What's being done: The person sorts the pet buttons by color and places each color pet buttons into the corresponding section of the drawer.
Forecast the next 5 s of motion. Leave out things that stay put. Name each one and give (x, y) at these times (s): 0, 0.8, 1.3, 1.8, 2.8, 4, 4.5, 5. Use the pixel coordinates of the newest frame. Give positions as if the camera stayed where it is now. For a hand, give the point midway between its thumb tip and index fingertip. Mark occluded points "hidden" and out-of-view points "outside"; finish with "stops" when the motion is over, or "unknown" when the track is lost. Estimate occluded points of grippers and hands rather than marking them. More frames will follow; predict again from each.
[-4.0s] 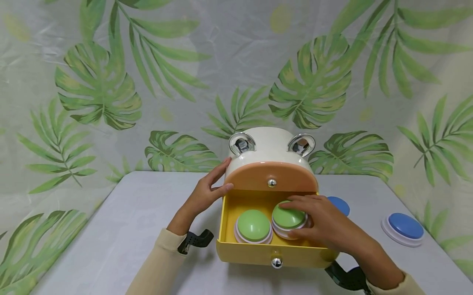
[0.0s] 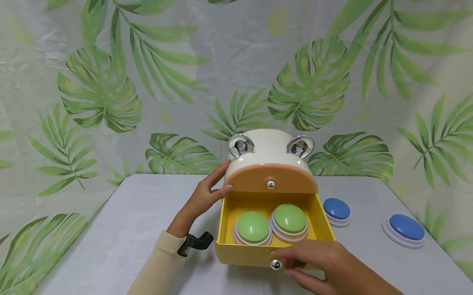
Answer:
yellow drawer: (276, 234) (276, 234) (276, 233) (275, 234) (276, 232) (276, 224) (275, 220) (273, 216)
right hand: (283, 268) (274, 270) (272, 273) (272, 275) (272, 268) (272, 248) (273, 239) (273, 230)

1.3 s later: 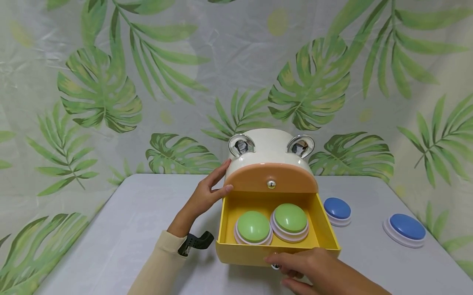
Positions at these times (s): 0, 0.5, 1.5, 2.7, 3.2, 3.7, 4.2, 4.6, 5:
yellow drawer: (276, 234) (276, 234) (277, 232) (277, 224) (275, 220) (274, 216) (273, 213) stops
right hand: (273, 274) (273, 275) (273, 268) (273, 249) (274, 239) (273, 230) (273, 224) (272, 220) (272, 218)

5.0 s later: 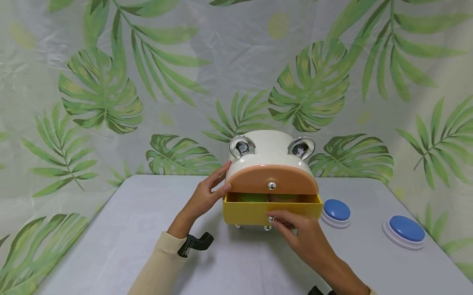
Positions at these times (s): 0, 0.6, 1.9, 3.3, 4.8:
right hand: (272, 219) (271, 212) (270, 208) (276, 215) (265, 227)

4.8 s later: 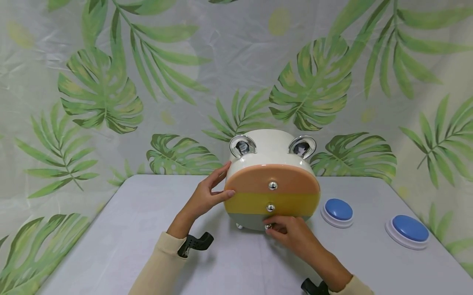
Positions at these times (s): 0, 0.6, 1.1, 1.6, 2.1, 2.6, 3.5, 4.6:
gray-green drawer: (268, 223) (268, 223) (268, 223) (268, 224) (269, 225) (270, 228) (272, 235) (274, 243)
right hand: (267, 227) (267, 227) (267, 227) (267, 227) (267, 231) (268, 238) (268, 253) (271, 270)

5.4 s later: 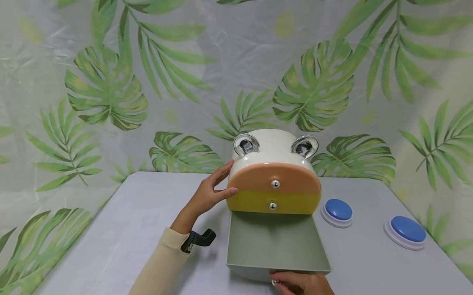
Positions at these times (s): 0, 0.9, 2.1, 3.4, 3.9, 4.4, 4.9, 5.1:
right hand: (273, 280) (273, 293) outside (317, 225) (327, 207) (332, 202) stops

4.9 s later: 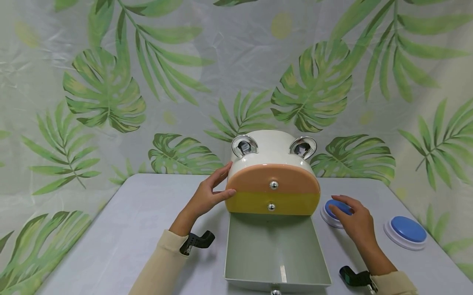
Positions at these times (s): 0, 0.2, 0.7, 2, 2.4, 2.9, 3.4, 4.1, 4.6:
blue pet button: (337, 213) (337, 213) (337, 213) (337, 213) (337, 213) (335, 212) (333, 207) (339, 195) (348, 189)
right hand: (333, 199) (334, 199) (336, 202) (332, 207) (332, 207) (331, 205) (329, 200) (336, 188) (344, 182)

